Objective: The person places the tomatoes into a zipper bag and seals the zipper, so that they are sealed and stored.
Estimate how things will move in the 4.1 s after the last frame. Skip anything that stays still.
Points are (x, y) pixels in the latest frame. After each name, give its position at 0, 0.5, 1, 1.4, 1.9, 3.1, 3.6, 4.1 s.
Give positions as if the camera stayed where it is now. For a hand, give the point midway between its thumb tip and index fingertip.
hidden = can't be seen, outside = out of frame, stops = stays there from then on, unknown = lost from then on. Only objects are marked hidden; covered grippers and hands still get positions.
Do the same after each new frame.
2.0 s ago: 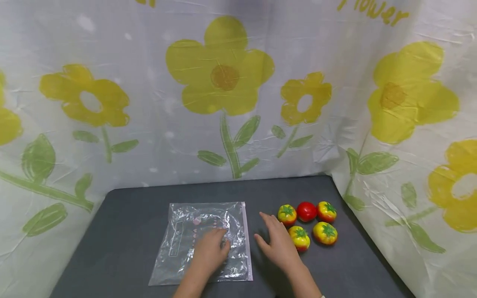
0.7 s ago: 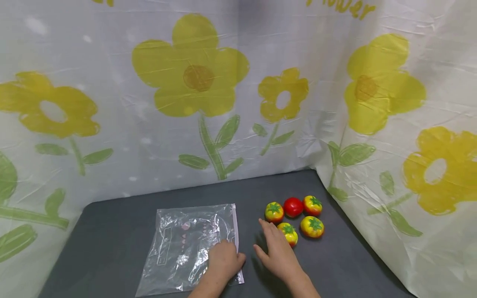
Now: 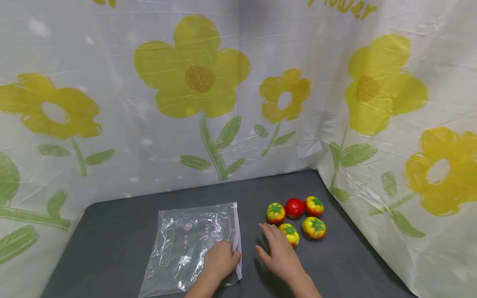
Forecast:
clear plastic zipper bag: (194, 248) (192, 246) (191, 247) (190, 248) (189, 250) (196, 233) (188, 240) (185, 239)
left hand: (229, 254) (222, 251) (220, 250) (223, 244) (216, 244) (183, 233) (198, 232) (198, 229)
right hand: (253, 235) (240, 241) (230, 245) (225, 248) (225, 251) (237, 254) (229, 245) (254, 235)

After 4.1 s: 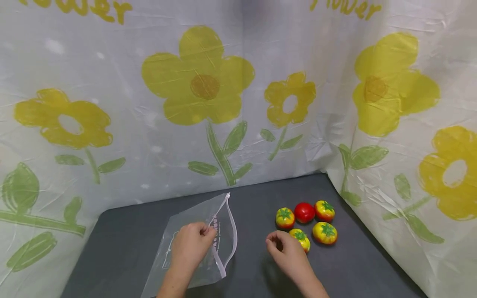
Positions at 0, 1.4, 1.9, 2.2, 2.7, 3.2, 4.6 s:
clear plastic zipper bag: (194, 244) (186, 246) stops
yellow-red tomato: (300, 241) (296, 242) (296, 241) (296, 242) (294, 239) (278, 226) (225, 228)
left hand: (205, 234) (196, 236) (195, 237) (197, 236) stops
right hand: (263, 240) (292, 243) (292, 243) (292, 243) (289, 239) (275, 227) (221, 228)

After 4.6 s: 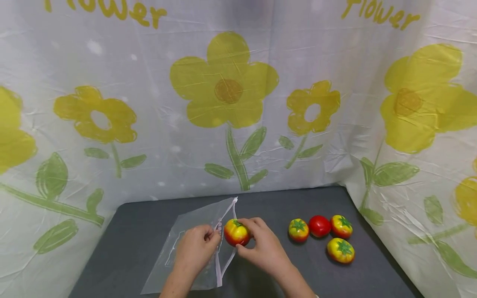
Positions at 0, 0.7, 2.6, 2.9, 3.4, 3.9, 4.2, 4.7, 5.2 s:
yellow-red tomato: (237, 233) (225, 236) hidden hidden hidden hidden hidden hidden hidden
right hand: (233, 233) (221, 238) (211, 244) (215, 247) (226, 244) (245, 238) (263, 230) (285, 226) (292, 228)

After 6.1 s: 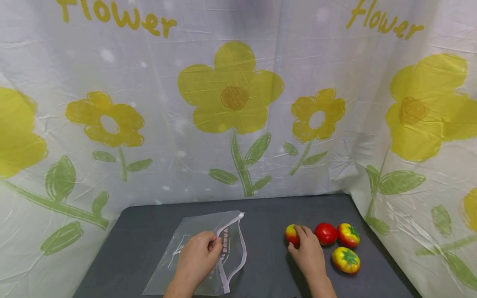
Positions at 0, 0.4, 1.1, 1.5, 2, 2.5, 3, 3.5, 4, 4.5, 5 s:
yellow-red tomato: (294, 234) (286, 233) (267, 234) (255, 239) (234, 251) (225, 258) hidden hidden hidden hidden hidden
right hand: (287, 233) (281, 232) (264, 230) (252, 236) (232, 249) (217, 259) (203, 261) (195, 261) (194, 259) (207, 258) (220, 253)

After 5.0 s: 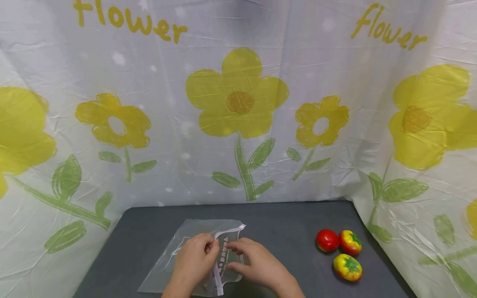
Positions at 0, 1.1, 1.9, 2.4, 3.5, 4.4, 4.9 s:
yellow-red tomato: (347, 268) (347, 268) (350, 263) (355, 262) (356, 264) (335, 252) (305, 241)
right hand: (223, 256) (313, 264) (341, 264) (350, 262) (350, 262) (329, 251) (299, 240)

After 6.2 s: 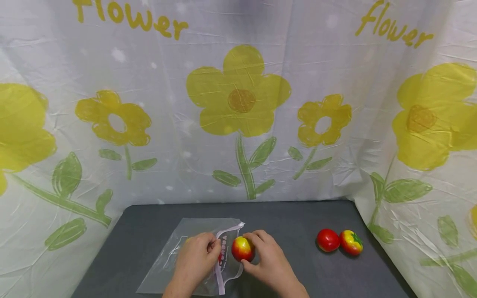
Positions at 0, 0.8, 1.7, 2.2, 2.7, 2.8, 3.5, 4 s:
yellow-red tomato: (243, 249) (225, 258) stops
right hand: (238, 248) (218, 257) (207, 258) (212, 258) (225, 255) (229, 254) (256, 245) (280, 239)

